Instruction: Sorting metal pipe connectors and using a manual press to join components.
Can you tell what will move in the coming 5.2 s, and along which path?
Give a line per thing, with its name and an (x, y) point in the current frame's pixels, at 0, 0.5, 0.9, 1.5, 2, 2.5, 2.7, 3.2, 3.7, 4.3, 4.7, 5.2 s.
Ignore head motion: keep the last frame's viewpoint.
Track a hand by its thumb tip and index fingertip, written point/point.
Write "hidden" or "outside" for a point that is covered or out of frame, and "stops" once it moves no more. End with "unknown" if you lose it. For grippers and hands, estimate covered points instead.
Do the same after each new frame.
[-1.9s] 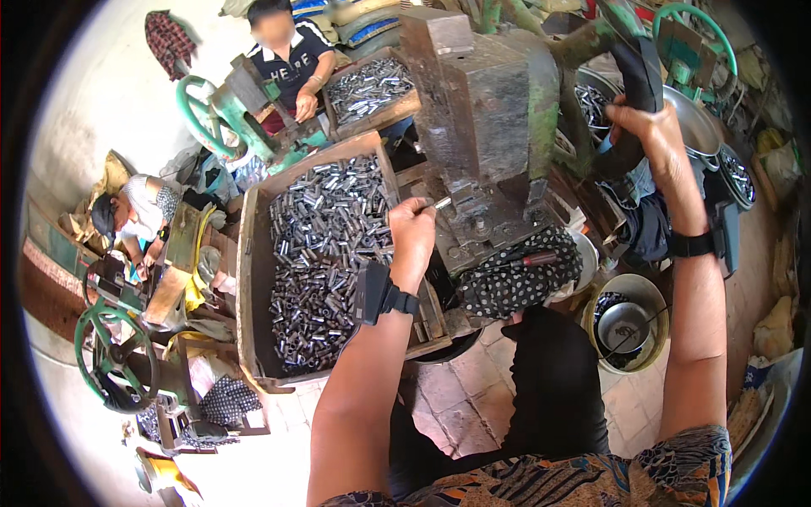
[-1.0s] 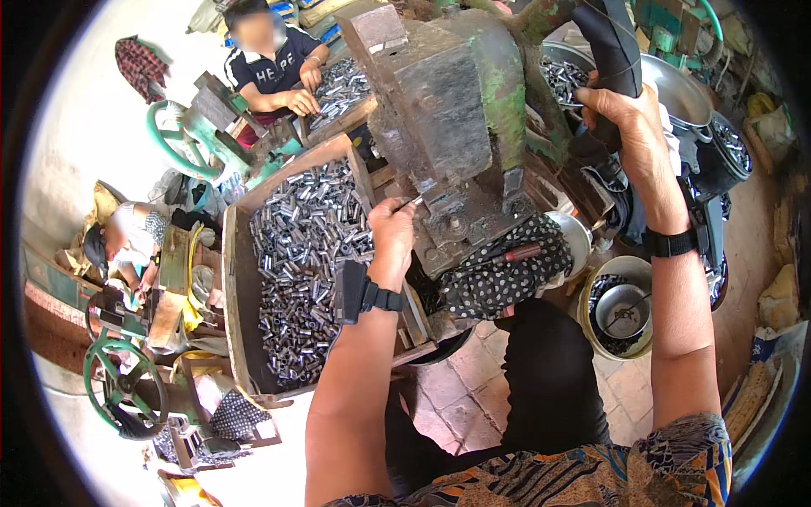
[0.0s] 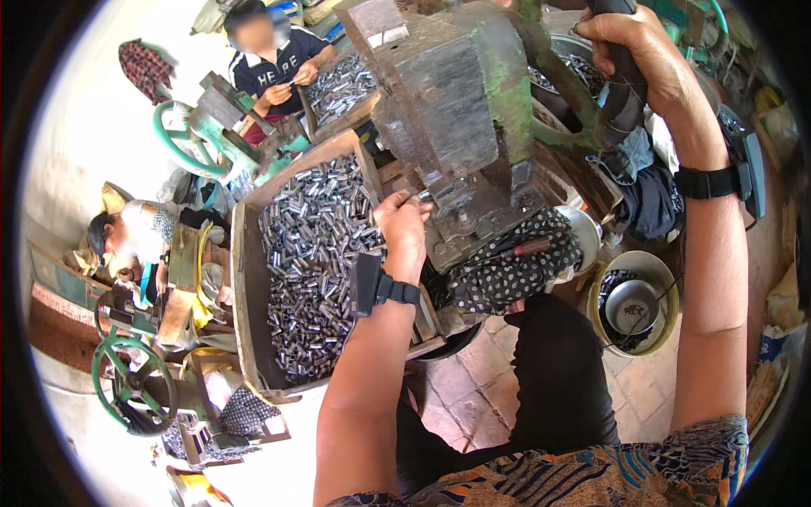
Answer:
green press handwheel with black wrapped grip: (580, 44) (587, 52) (579, 56) (543, 38) stops
small silver pipe connector: (421, 200) (421, 194) (405, 229) (317, 306) hidden hidden hidden hidden hidden hidden hidden hidden
small steel connector tube: hidden hidden hidden hidden hidden hidden hidden (335, 311) (331, 315) (334, 318) (336, 322) (320, 328)
short silver connector sleeve: hidden hidden hidden hidden hidden hidden (363, 281) (356, 309) (346, 310) (349, 312) (350, 319) (385, 287)
left hand: (417, 196)/(413, 191) (430, 192)/(427, 186) (413, 230)/(408, 222) (324, 303)/(323, 298) (353, 298)/(347, 288) (354, 309)/(351, 298) (356, 309)/(351, 300) (341, 310)/(343, 308) (331, 314)/(332, 311) (337, 319)/(334, 315) (336, 321)/(335, 317) (299, 309)/(315, 315)
right hand: (586, 21)/(590, 21) (590, 97)/(595, 88) (582, 128)/(592, 117) (395, 305)/(383, 290) (367, 283)/(354, 265) (372, 288)/(363, 285) (371, 292)/(366, 281) (359, 309)/(357, 300) (351, 305)/(352, 297) (356, 303)/(356, 299) (356, 314)/(355, 311) (384, 288)/(385, 282)

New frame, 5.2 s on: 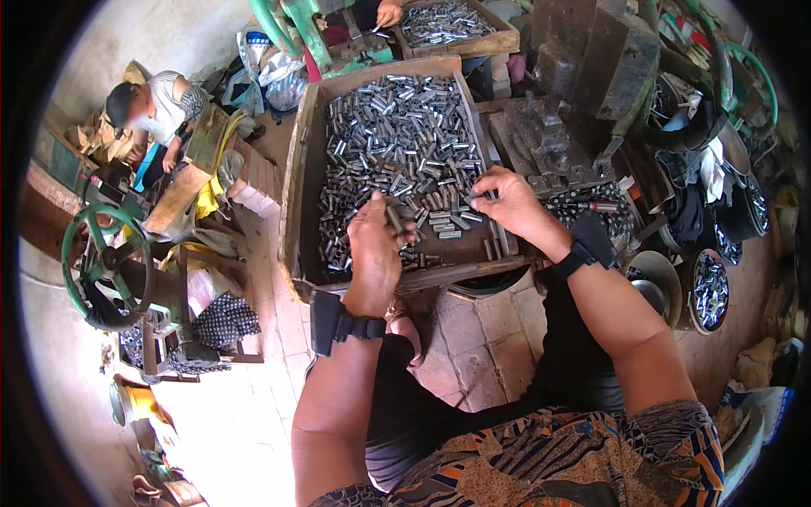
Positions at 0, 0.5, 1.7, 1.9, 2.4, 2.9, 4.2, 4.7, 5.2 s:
small steel connector tube: hidden hidden (425, 211) (420, 204) (429, 209) (429, 205) (443, 213) stops
short silver connector sleeve: hidden hidden (462, 193) (458, 201) (445, 210) (466, 198) (456, 217) stops
left hand: (377, 193)/(394, 204) (393, 198)/(397, 207) (421, 214)/(423, 210) (422, 210)/(422, 205) (434, 215)/(432, 209) (436, 215)/(431, 207) (440, 207)/(440, 207) (441, 214)/(442, 211) (443, 218)/(442, 215)
right hand: (471, 198)/(473, 194) (476, 216)/(473, 211) (467, 204)/(462, 186) (464, 209)/(458, 194) (455, 220)/(445, 204) (469, 195)/(467, 182) (464, 222)/(465, 215) (472, 210)/(466, 209) (471, 212)/(466, 209)

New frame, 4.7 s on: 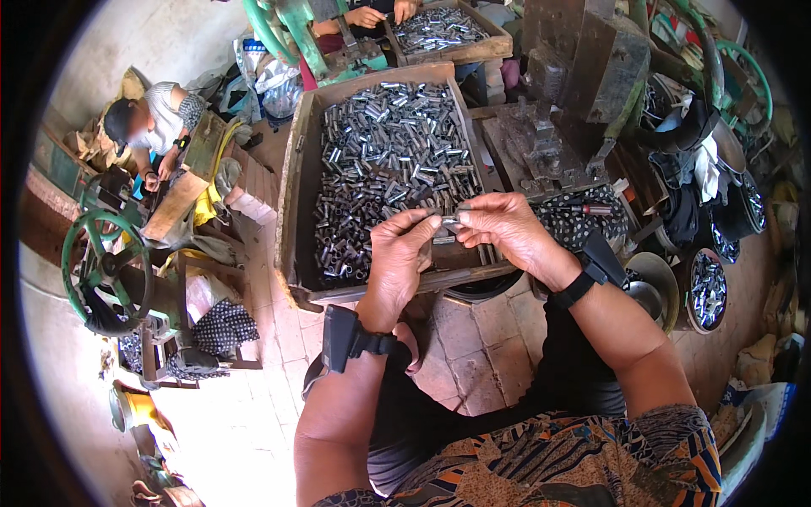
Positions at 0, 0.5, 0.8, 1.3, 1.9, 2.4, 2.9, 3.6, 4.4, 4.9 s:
green press handwheel with black wrapped grip: (670, 63) (670, 63) (670, 63) (670, 63) (676, 68) (682, 77) (682, 77) (686, 87) stops
small steel connector tube: (438, 222) (441, 222) (449, 227) (461, 215) (481, 199) (502, 145) (508, 137) (496, 155) (517, 141) (500, 142)
short silver connector sleeve: (451, 221) (452, 221) (459, 228) (474, 213) (494, 198) (515, 142) (517, 135) (520, 139) (523, 143) (511, 140)
left hand: (435, 219)/(436, 217) (437, 224)/(436, 221) (448, 227)/(450, 224) (463, 218)/(460, 210) (484, 196)/(486, 189) (506, 145)/(505, 138) (516, 138)/(513, 133) (503, 157)/(498, 159) (515, 139)/(511, 132) (508, 142)/(503, 138)
right hand: (466, 216)/(460, 214) (464, 217)/(460, 215) (468, 216)/(464, 217) (513, 187)/(510, 185) (675, 123)/(683, 113) (686, 97)/(687, 101) (685, 91)/(687, 96) (677, 117)/(677, 121) (696, 64)/(698, 73) (678, 106)/(678, 109)

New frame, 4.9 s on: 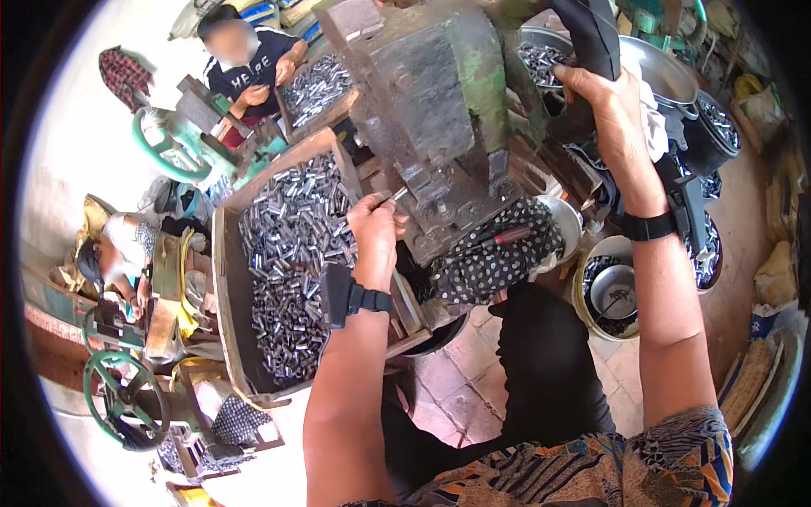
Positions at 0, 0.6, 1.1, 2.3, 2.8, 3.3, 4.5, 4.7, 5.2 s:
green press handwheel with black wrapped grip: (558, 41) (504, 22) stops
small steel connector tube: (389, 200) (313, 302) hidden hidden hidden hidden hidden hidden hidden
small steel connector tube: hidden hidden hidden (341, 296) (332, 298) (338, 299) (304, 297) hidden hidden
left hand: (396, 198)/(392, 193) (314, 304)/(317, 299) (333, 309)/(334, 304) (346, 305)/(345, 300) (338, 302)/(337, 296) (340, 302)/(337, 297) (301, 295)/(312, 309) (330, 303)/(328, 302) (348, 324)/(343, 318)
right hand: (562, 74)/(567, 76) (509, 203)/(504, 178) (397, 309)/(387, 311) (366, 287)/(366, 279) (361, 283)/(365, 275) (363, 280)/(366, 279) (380, 302)/(371, 299) (378, 303)/(373, 303) (377, 306)/(365, 302)

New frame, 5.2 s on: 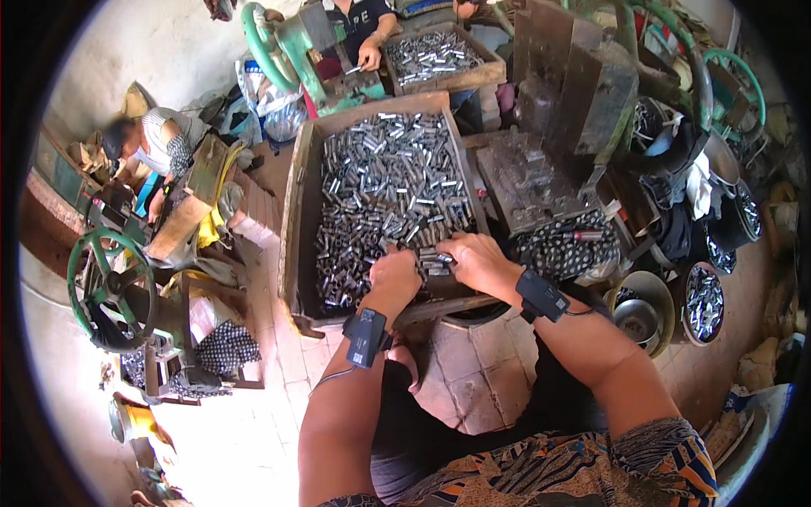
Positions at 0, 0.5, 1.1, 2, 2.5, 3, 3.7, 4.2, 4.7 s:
small steel connector tube: hidden hidden (430, 264) (427, 259) (434, 255) (432, 253) (432, 246) (434, 248) (441, 251)
short silver connector sleeve: hidden hidden (441, 264) (440, 258) (449, 254) (445, 252) (447, 244) (446, 248) (453, 253)
left hand: (413, 273)/(407, 266) (418, 275)/(412, 257) (443, 271)/(445, 267) (430, 256)/(428, 250) (435, 256)/(436, 251) (431, 252)/(430, 248) (428, 245)/(426, 246) (433, 245)/(435, 251) (441, 249)/(443, 253)
right hand: (457, 261)/(446, 253) (454, 273)/(441, 265) (448, 276)/(437, 257) (452, 262)/(445, 256) (458, 249)/(451, 246) (456, 244)/(451, 244) (457, 235)/(452, 235) (454, 242)/(448, 238) (458, 242)/(450, 242)

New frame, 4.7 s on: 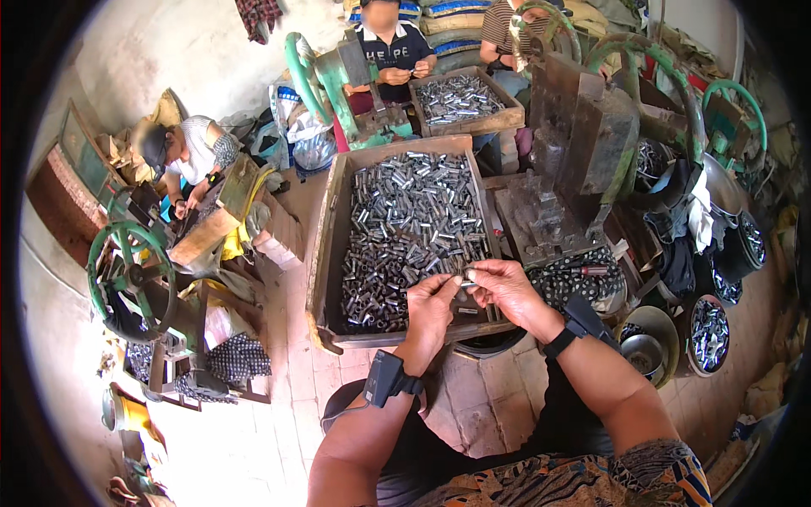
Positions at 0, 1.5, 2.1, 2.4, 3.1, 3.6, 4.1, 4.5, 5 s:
green press handwheel with black wrapped grip: (646, 118) (646, 118) (664, 151) (663, 153) (665, 163) stops
small steel connector tube: (457, 280) (469, 257) (507, 216) (511, 207) (520, 205) (511, 216) (497, 236) (511, 207) (521, 205)
short silver connector sleeve: (468, 283) hidden (517, 216) (522, 207) (520, 210) (519, 212) (506, 239) (519, 207) (527, 208)
left hand: (457, 278)/(459, 282) (475, 263)/(475, 257) (511, 216)/(509, 212) (515, 206)/(510, 202) (523, 207)/(520, 203) (514, 217)/(510, 217) (499, 237)/(502, 231) (511, 206)/(507, 200) (522, 203)/(518, 199)
right hand: (473, 272)/(466, 273) (676, 183)/(695, 166) (671, 164)/(674, 160) (678, 128)/(680, 132) (675, 156)/(676, 155) (669, 165)/(669, 163) (671, 164)/(669, 162) (679, 123)/(678, 131) (678, 134)/(680, 139)

